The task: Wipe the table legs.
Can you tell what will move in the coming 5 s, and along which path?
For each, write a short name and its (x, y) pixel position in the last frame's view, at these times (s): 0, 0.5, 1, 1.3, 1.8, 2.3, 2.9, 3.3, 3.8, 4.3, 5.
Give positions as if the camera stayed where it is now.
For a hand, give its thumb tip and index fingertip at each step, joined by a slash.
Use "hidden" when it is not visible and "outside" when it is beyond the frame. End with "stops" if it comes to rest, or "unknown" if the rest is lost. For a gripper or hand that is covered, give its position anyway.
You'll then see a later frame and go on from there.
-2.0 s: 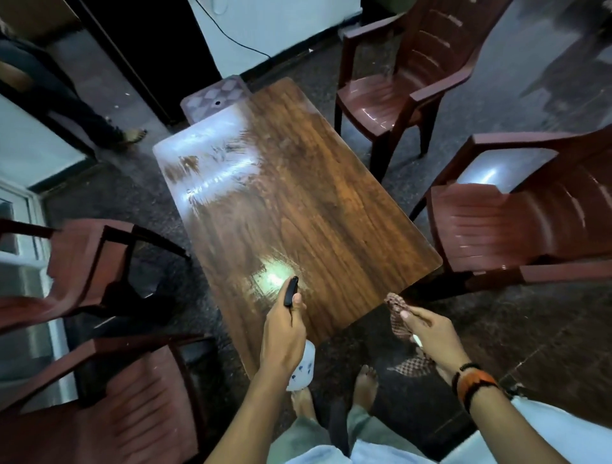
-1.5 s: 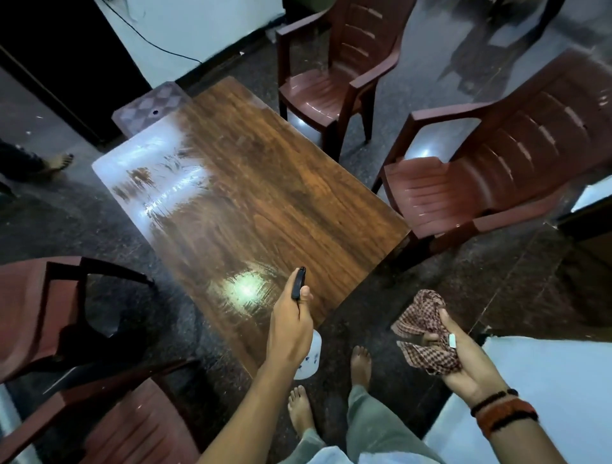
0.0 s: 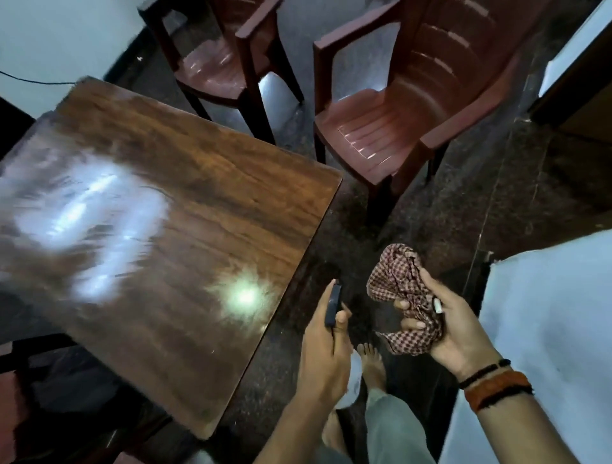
white spray bottle with black nozzle: (348, 364) (328, 303) (304, 272) (295, 269) (297, 262) (303, 268) (300, 281) (298, 282) (295, 283) (290, 289) (295, 298)
red and white checkered cloth: (404, 297) (390, 273) (340, 229) (318, 233) (310, 230) (317, 233) (316, 244) (303, 240) (303, 251) (260, 211) (311, 248)
left hand: (346, 307)/(337, 284) (319, 279)/(326, 275) (290, 256)/(294, 253) (279, 249)/(276, 239) (285, 243)/(279, 232) (296, 246)/(280, 230) (295, 253)/(286, 244) (294, 256)/(283, 245) (288, 259)/(278, 245) (282, 268)/(271, 253) (285, 275)/(273, 264)
right hand: (418, 273)/(394, 269) (400, 258)/(385, 263) (340, 219)/(336, 218) (316, 223)/(313, 221) (310, 220)/(308, 219) (316, 225)/(313, 221) (310, 238)/(310, 230) (296, 242)/(299, 237) (285, 232)/(289, 230) (264, 214)/(261, 206) (310, 247)/(312, 245)

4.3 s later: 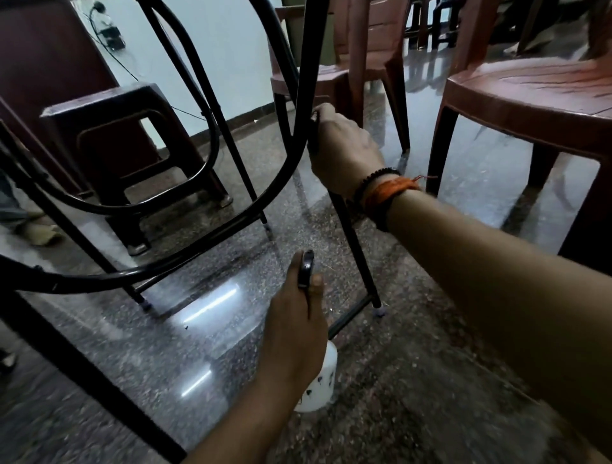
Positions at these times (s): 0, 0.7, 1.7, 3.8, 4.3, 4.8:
white spray bottle with black nozzle: (320, 364) (326, 410) (372, 431) hidden hidden outside
red and white checkered cloth: (314, 134) (390, 317) (374, 303) hidden (248, 336) (260, 362)
left hand: (318, 276)/(305, 249) (320, 319)/(300, 291) (349, 342)/(326, 330) unknown
right hand: (320, 138)/(320, 123) (389, 314)/(393, 312) (388, 310)/(373, 284) unknown

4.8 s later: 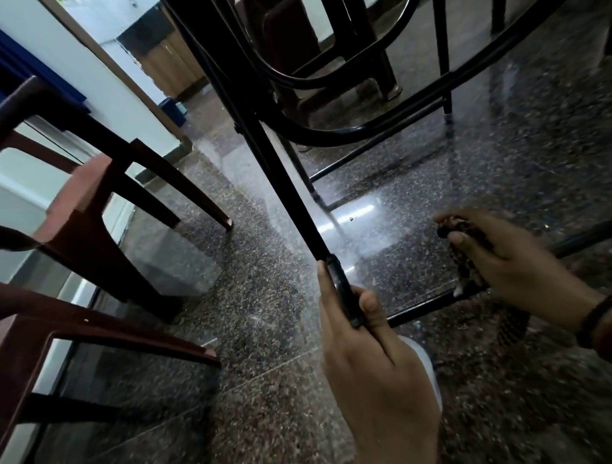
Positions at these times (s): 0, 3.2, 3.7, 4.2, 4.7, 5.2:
red and white checkered cloth: (469, 256) outside hidden hidden hidden hidden
right hand: (457, 236)/(440, 220) outside unknown

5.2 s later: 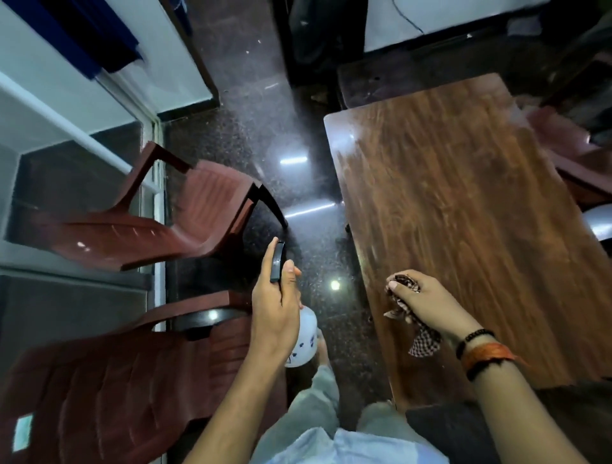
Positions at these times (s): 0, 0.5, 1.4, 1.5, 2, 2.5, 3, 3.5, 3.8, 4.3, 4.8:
white spray bottle with black nozzle: (301, 327) (268, 203) (338, 23) (345, 17) outside (379, 2) (395, 9) (391, 9) (384, 6) (368, 1) (357, 1)
red and white checkered cloth: (411, 314) (389, 237) (386, 115) (382, 109) (344, 89) (332, 114) (338, 103) (360, 57) (347, 28) (324, 39) (315, 54)
left hand: (289, 263)/(275, 237) (277, 150)/(263, 131) (353, 0)/(356, 1) outside/(364, 2) outside (399, 1)/outside (418, 14)/(430, 12) (404, 17)/(431, 22) (393, 13)/(421, 17) (380, 6)/(400, 8) (370, 6)/(388, 4)
right hand: (392, 284)/(389, 286) (377, 210)/(375, 213) (394, 100)/(389, 101) (391, 97)/(387, 99) (367, 86)/(368, 89) (353, 117)/(355, 118) (355, 111)/(360, 111) (375, 60)/(381, 66) (359, 34)/(364, 36) (333, 43)/(339, 48) (324, 56)/(329, 66)

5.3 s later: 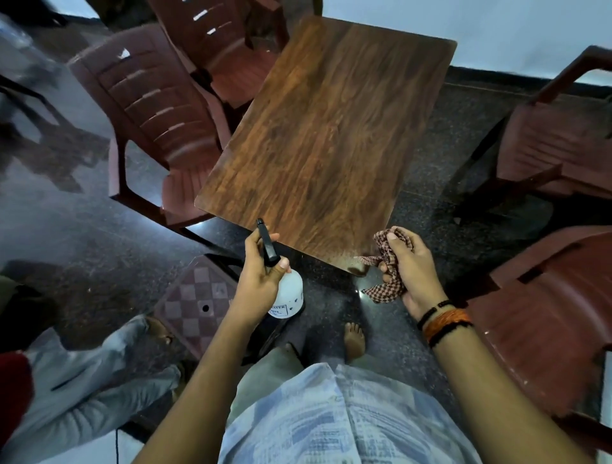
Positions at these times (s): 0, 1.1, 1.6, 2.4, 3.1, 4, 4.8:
white spray bottle with black nozzle: (283, 285) (405, 308) (373, 275) (363, 268) (353, 276) (349, 283) (345, 277)
red and white checkered cloth: (387, 265) (437, 282) (394, 243) (377, 241) (367, 252) (360, 263) (356, 248)
left hand: (284, 260)/(272, 232) (412, 298)/(418, 278) (375, 265)/(377, 252) (368, 260)/(368, 245) (357, 264)/(359, 254) (354, 269)/(356, 261) (348, 264)/(349, 253)
right hand: (390, 235)/(389, 230) (446, 265)/(442, 262) (400, 232)/(399, 230) (380, 230)/(382, 224) (368, 241)/(370, 235) (355, 255)/(361, 248) (352, 234)/(353, 238)

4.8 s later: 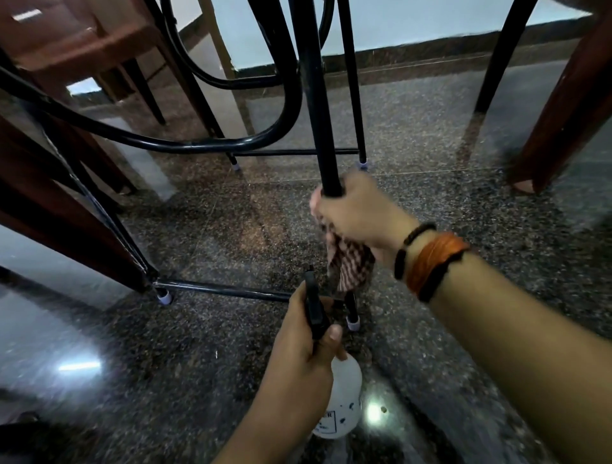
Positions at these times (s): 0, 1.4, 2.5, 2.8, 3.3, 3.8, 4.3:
white spray bottle with black nozzle: (336, 376) (314, 407) (195, 399) (189, 399) (164, 405) (152, 423) (143, 438)
red and white checkered cloth: (344, 249) (363, 327) (271, 285) (240, 278) (198, 269) (233, 271) (278, 277)
left hand: (333, 315)/(325, 275) (315, 349)/(317, 339) (185, 335)/(194, 334) (173, 338)/(178, 326) (140, 345)/(144, 333) (127, 361)/(138, 360) (123, 371)/(129, 367)
right hand: (317, 202)/(321, 211) (370, 291)/(367, 292) (274, 301)/(283, 286) (270, 296)/(268, 290) (160, 275)/(159, 251) (208, 287)/(214, 284) (265, 294)/(241, 278)

